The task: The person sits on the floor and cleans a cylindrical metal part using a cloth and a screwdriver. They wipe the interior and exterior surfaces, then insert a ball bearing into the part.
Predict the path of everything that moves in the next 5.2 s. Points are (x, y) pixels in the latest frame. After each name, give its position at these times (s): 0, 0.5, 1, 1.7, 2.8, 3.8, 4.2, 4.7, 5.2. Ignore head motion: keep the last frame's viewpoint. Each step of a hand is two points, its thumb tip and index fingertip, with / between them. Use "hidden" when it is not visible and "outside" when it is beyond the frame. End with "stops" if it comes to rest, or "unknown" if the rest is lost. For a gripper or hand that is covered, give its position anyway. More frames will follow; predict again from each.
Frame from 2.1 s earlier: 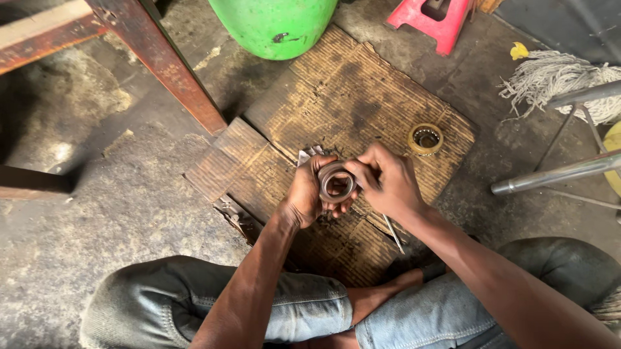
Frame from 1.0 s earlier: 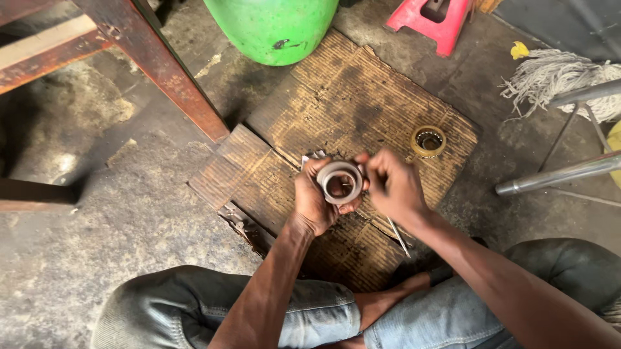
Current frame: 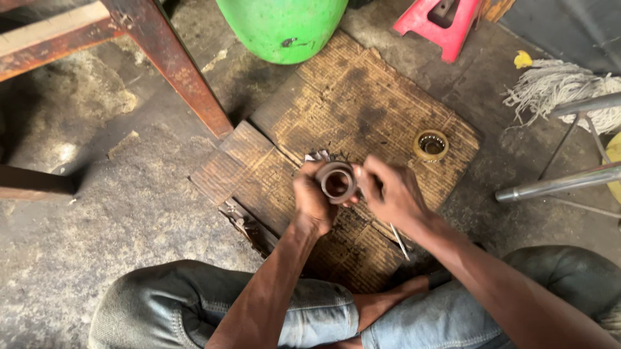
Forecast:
cylindrical metal bearing race: (337, 182) (343, 185) (354, 195) (347, 189) (342, 189) (332, 182) (342, 188) (355, 193) (350, 193)
small reddish abrasive cloth: hidden hidden hidden (362, 178) (350, 159) (363, 173) (359, 174) hidden hidden
left hand: (322, 160)/(354, 166) (328, 160)/(358, 174) (335, 171)/(356, 176) (332, 167)/(361, 172) (330, 163)/(355, 175) (321, 153)/(350, 169) (336, 162)/(360, 174) (348, 175)/(368, 183) (343, 171)/(364, 181)
right hand: (359, 166)/(366, 176) (359, 166)/(366, 172) (358, 167)/(364, 172) (362, 165)/(372, 177) (356, 167)/(366, 169) (367, 176)/(372, 178) (363, 173)/(362, 169) (359, 170)/(359, 173) (360, 168)/(357, 175)

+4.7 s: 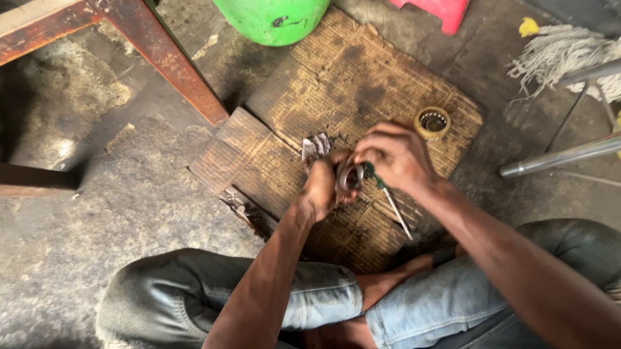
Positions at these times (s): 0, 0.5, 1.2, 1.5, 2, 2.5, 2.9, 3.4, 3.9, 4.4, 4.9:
cylindrical metal bearing race: (350, 176) (345, 177) (333, 168) (341, 165) (351, 164) (338, 172) (334, 174) (335, 177) (322, 165) (330, 176) (338, 171)
small reddish abrasive cloth: hidden hidden (363, 155) (363, 152) (363, 146) (371, 131) (374, 135) (377, 140) (380, 144) hidden hidden
left hand: (342, 158)/(363, 166) (337, 155)/(358, 164) (312, 139)/(333, 144) (324, 142)/(336, 157) (335, 138)/(333, 138) (310, 129)/(348, 154) (328, 148)/(343, 155) (329, 158)/(339, 161) (310, 140)/(339, 143) (333, 143)/(352, 166) (336, 148)/(352, 158)
right hand: (353, 153)/(353, 156) (354, 151)/(351, 158) (362, 143)/(364, 148) (352, 154)/(354, 162) (357, 152)/(360, 156) (378, 135)/(376, 122) (358, 167)/(341, 167) (358, 173)/(340, 175) (382, 144)/(376, 126) (357, 175)/(337, 176) (352, 179)/(347, 182)

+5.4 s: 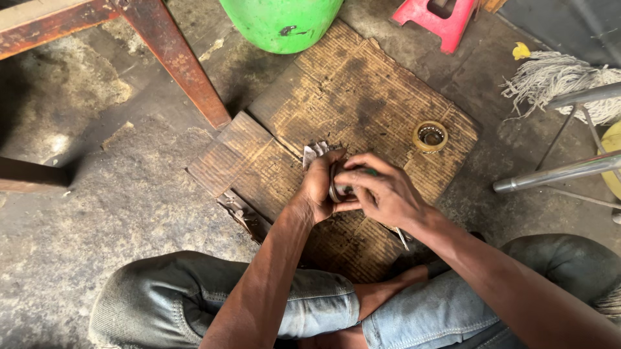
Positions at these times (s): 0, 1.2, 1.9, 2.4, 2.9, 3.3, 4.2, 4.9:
cylindrical metal bearing race: (336, 181) (341, 184) (343, 186) (348, 182) (348, 173) (352, 171) (334, 165) (337, 176)
left hand: (334, 152)/(358, 164) (333, 147)/(361, 168) (344, 159)/(365, 169) (349, 158)/(356, 173) (349, 160)/(365, 151) (352, 159)/(369, 149) (319, 129)/(359, 136) (340, 157)/(346, 162)
right hand: (353, 185)/(340, 180) (345, 191)/(344, 177) (347, 204)/(347, 197) (350, 197)/(351, 192) (353, 178)/(352, 175) (353, 179)/(354, 175) (377, 158)/(375, 139) (352, 171)/(346, 178)

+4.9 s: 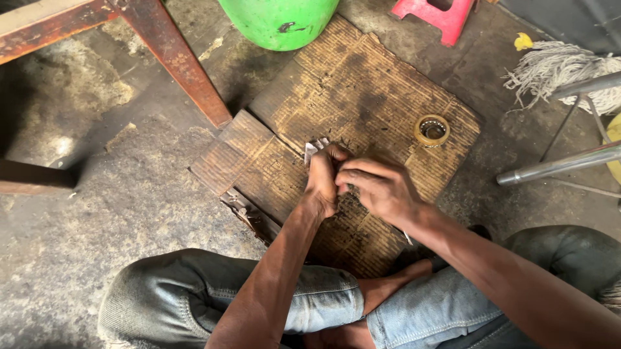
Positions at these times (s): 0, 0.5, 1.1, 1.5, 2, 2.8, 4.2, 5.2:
cylindrical metal bearing race: (339, 173) (337, 176) (341, 170) (341, 170) (334, 167) (326, 161) (334, 167) (337, 167)
small reddish abrasive cloth: hidden hidden (377, 150) (385, 145) (365, 152) (338, 156) (368, 129) (372, 127)
left hand: (341, 154)/(348, 158) (338, 155)/(345, 158) (334, 151)/(341, 149) (331, 148)/(339, 151) (321, 146)/(327, 146) (304, 139)/(323, 156) (296, 133)/(332, 147) (297, 130)/(336, 146)
right hand: (354, 167)/(348, 174) (360, 167)/(346, 174) (378, 145)/(376, 140) (393, 134)/(381, 137) (366, 155)/(364, 147) (344, 175)/(341, 158) (375, 149)/(375, 115) (362, 155)/(361, 147)

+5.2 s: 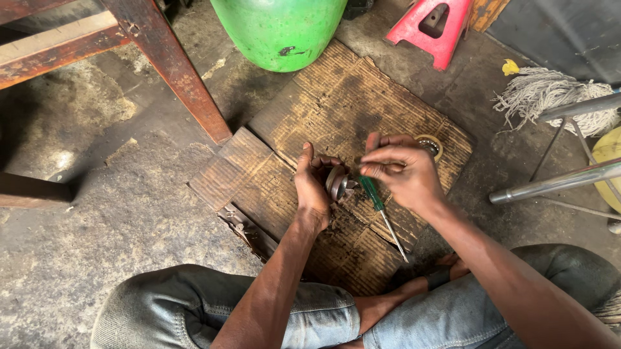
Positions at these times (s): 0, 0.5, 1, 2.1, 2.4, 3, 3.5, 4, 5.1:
small reddish abrasive cloth: (373, 144) (348, 164) (352, 171) (354, 169) (394, 149) (354, 182) (354, 193) (360, 185) (384, 174)
left hand: (300, 146)/(337, 162) (305, 143)/(340, 162) (317, 144)/(337, 171) (314, 144)/(346, 167) (299, 142)/(341, 162) (302, 156)/(336, 156) (321, 160)/(352, 163) (334, 167)/(355, 163) (327, 158)/(354, 170)
right hand: (362, 172)/(361, 164) (358, 189)/(340, 188) (365, 180)/(352, 186) (362, 180)/(352, 187) (367, 173)/(361, 175) (362, 177)/(356, 173) (359, 191)/(353, 184) (360, 180)/(353, 177) (377, 171)/(377, 159)

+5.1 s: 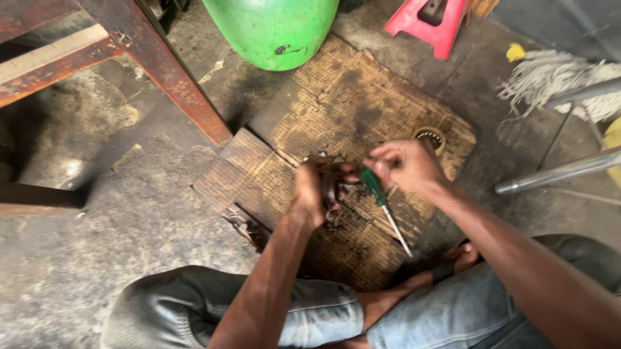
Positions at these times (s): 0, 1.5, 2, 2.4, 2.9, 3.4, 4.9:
cylindrical metal bearing race: (331, 188) (336, 160) (348, 171) (355, 174) (352, 166) (344, 169) (338, 158)
small reddish abrasive cloth: (382, 171) (360, 209) stops
tan plastic ring: (430, 139) (422, 120) (369, 163) (359, 181) (354, 178) (348, 175) (339, 162)
left hand: (323, 157)/(351, 167) (315, 144)/(341, 146) (330, 156)/(345, 158) (341, 156)/(344, 147) (336, 153)/(337, 156) (321, 165)/(323, 155) (327, 165)/(327, 156)
right hand: (376, 167)/(375, 155) (433, 107)/(407, 102) (385, 137)/(358, 149) (362, 152)/(346, 160) (368, 143)/(349, 154) (360, 150)/(342, 151) (393, 141)/(409, 121)

